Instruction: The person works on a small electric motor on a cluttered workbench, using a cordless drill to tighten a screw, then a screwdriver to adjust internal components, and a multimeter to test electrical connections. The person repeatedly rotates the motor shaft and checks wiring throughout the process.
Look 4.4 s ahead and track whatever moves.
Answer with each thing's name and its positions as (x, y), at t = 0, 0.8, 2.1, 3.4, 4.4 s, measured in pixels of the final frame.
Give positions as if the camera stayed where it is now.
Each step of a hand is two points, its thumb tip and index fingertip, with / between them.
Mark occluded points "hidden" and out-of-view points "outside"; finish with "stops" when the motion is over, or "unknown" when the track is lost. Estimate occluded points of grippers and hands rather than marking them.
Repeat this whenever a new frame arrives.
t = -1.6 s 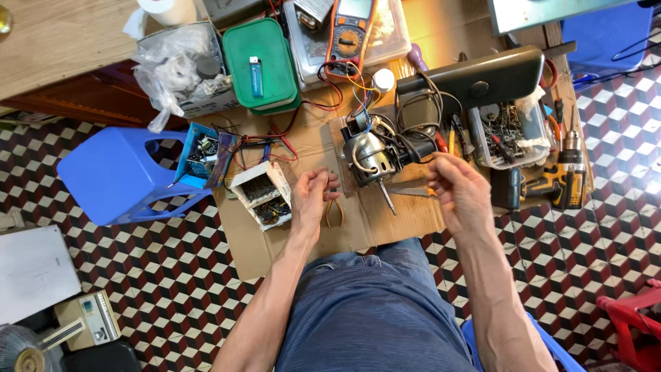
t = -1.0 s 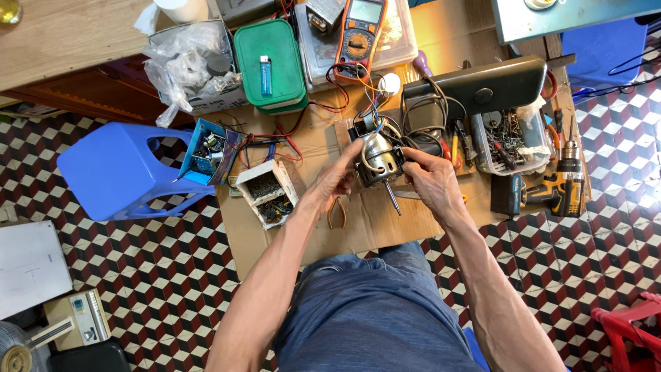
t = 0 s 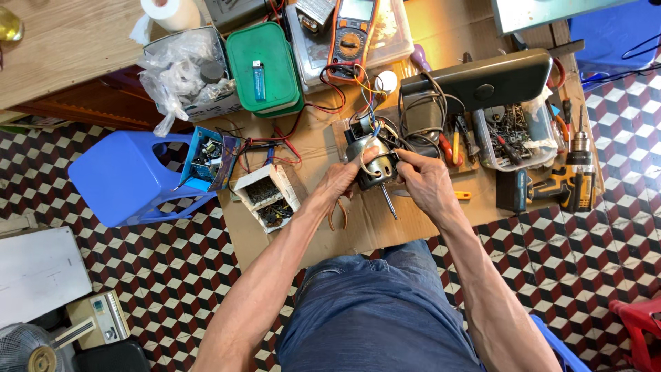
electric fan motor on black stand: (374, 162) (375, 160) (382, 177) stops
left hand: (371, 152)/(359, 183) (370, 135)/(374, 143) (394, 162)/(385, 158) (399, 166)/(390, 161) (402, 160)/(396, 156)
right hand: (401, 163)/(395, 150) (415, 184)/(413, 179) (410, 199)/(410, 192) (401, 196)/(400, 191) (405, 191)/(404, 186)

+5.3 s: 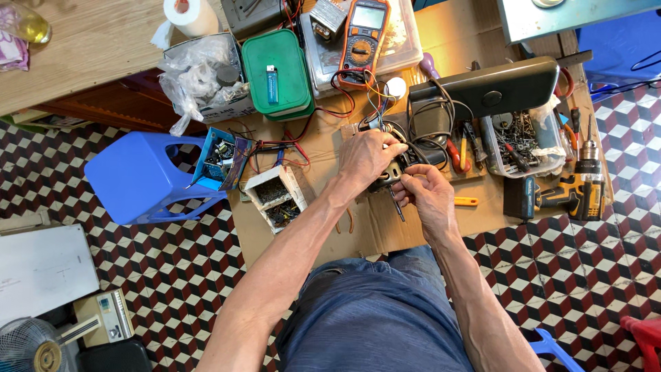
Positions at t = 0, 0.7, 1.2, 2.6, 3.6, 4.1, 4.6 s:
electric fan motor on black stand: (386, 167) (380, 165) (380, 147) stops
left hand: (404, 147)/(397, 145) (387, 158)/(391, 149) (395, 176)/(394, 161) (324, 143)/(328, 143) (345, 137)/(345, 137) (356, 138)/(359, 138) (350, 145)/(358, 146)
right hand: (406, 176)/(406, 171) (425, 166)/(423, 161) (424, 176)/(417, 167) (331, 129)/(324, 130) (342, 128)/(346, 131) (353, 127)/(358, 130) (351, 129)/(355, 134)

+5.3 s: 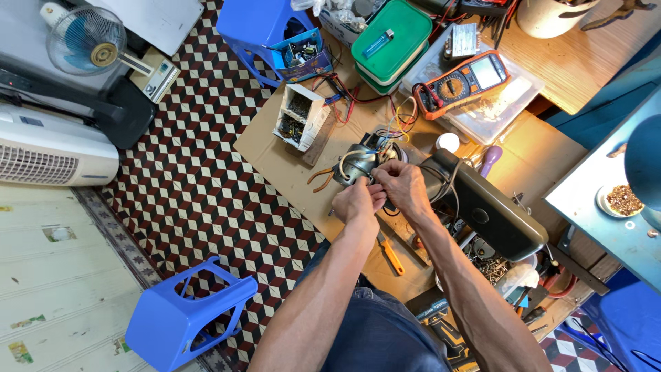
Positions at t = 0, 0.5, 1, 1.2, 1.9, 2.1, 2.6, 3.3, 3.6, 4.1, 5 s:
left hand: (364, 176)/(372, 184) (361, 177)/(366, 178) (370, 195)/(373, 185) (370, 190)/(370, 197) (392, 220)/(399, 222) (393, 234)/(404, 232) (398, 261)/(410, 246) (399, 258)/(412, 248) (402, 263)/(412, 250) (397, 267)/(410, 252) (398, 269)/(409, 253)
right hand: (375, 171)/(376, 174) (373, 168)/(373, 171) (377, 179)/(377, 182) (379, 185)/(379, 182) (403, 210)/(408, 211) (412, 216)/(410, 220) (412, 238)/(413, 243) (418, 239)/(416, 242) (413, 242)/(416, 247) (415, 242)/(416, 250) (415, 246)/(413, 253)

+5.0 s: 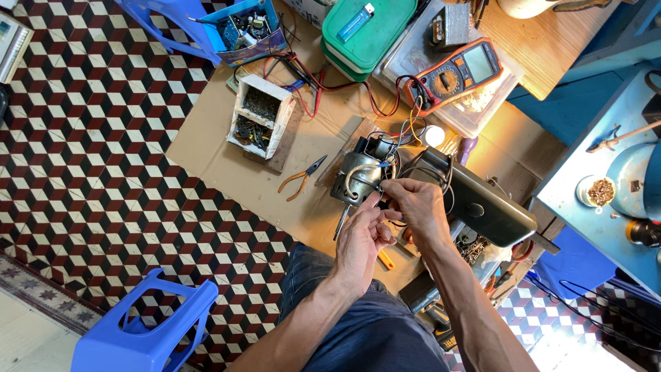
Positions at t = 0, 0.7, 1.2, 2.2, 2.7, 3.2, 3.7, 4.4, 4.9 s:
electric fan motor on black stand: (360, 177) (360, 177) (360, 177) (360, 177) (360, 177) (360, 177) (388, 202) (378, 211) (384, 210)
left hand: (374, 210)/(378, 192) (357, 196)/(372, 191) (342, 178)/(358, 179) (362, 203)/(374, 193) (381, 211)/(396, 203) (383, 218)/(395, 212) (392, 200)/(398, 194) (387, 200)/(392, 199) (387, 197)/(393, 195)
right hand: (386, 184)/(383, 192) (377, 176)/(374, 185) (363, 164)/(365, 171) (391, 194)/(391, 190) (388, 223)/(396, 215) (394, 217)/(402, 216) (392, 218)/(402, 219) (397, 222)/(383, 229) (407, 224)/(389, 217)

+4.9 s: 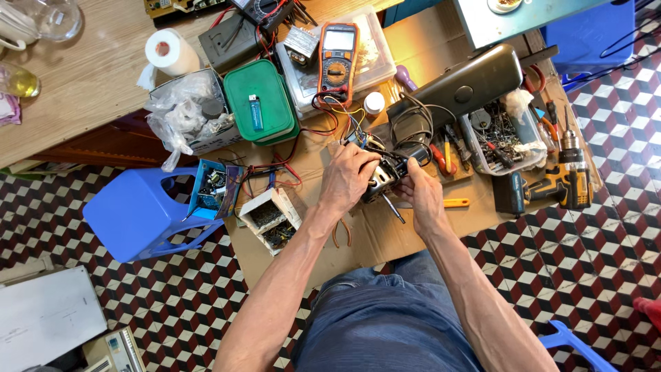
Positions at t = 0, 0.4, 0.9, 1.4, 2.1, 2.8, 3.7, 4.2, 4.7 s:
electric fan motor on black stand: (378, 174) (376, 167) (376, 174) (379, 175) (387, 172) (350, 155) (333, 128) (358, 135) (360, 151)
left hand: (375, 164)/(378, 159) (369, 168)/(372, 160) (382, 169)/(385, 163) (387, 166)/(391, 161) (393, 163)/(393, 154) (373, 163)/(334, 176) (345, 162)/(323, 132) (354, 168)/(353, 119) (348, 178)/(355, 118)
right hand: (414, 162)/(400, 173) (413, 173)/(399, 182) (401, 186)/(397, 176) (410, 187)/(410, 175) (448, 217)/(449, 204) (438, 105)/(416, 79) (471, 136)/(497, 98) (449, 221)/(481, 196) (414, 234)/(434, 223)

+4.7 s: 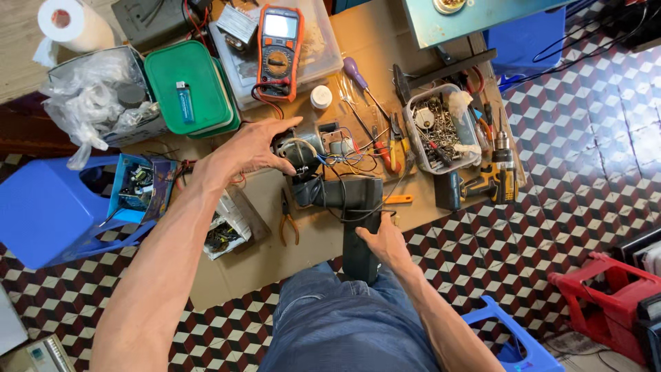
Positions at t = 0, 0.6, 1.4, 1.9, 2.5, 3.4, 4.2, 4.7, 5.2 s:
electric fan motor on black stand: (301, 153) (270, 139) stops
yellow and black cordless drill: (490, 183) (464, 169) (414, 172) (331, 178) (328, 177) (334, 173) (331, 170) (324, 172) (404, 172)
left hand: (291, 178)/(299, 115) (263, 173)/(262, 173) (278, 168)/(267, 160) (273, 158)/(275, 162) (274, 159)/(275, 160) (273, 158)/(276, 159) (272, 160)/(275, 161) (273, 160)/(276, 162) (271, 162)/(267, 167)
right hand: (359, 230)/(378, 218) (455, 167)/(449, 168) (437, 182)/(426, 170) (380, 174)/(371, 164) (379, 171)/(368, 162) (382, 162)/(371, 158) (380, 162)/(371, 159) (378, 166)/(369, 163) (413, 189)/(402, 182)

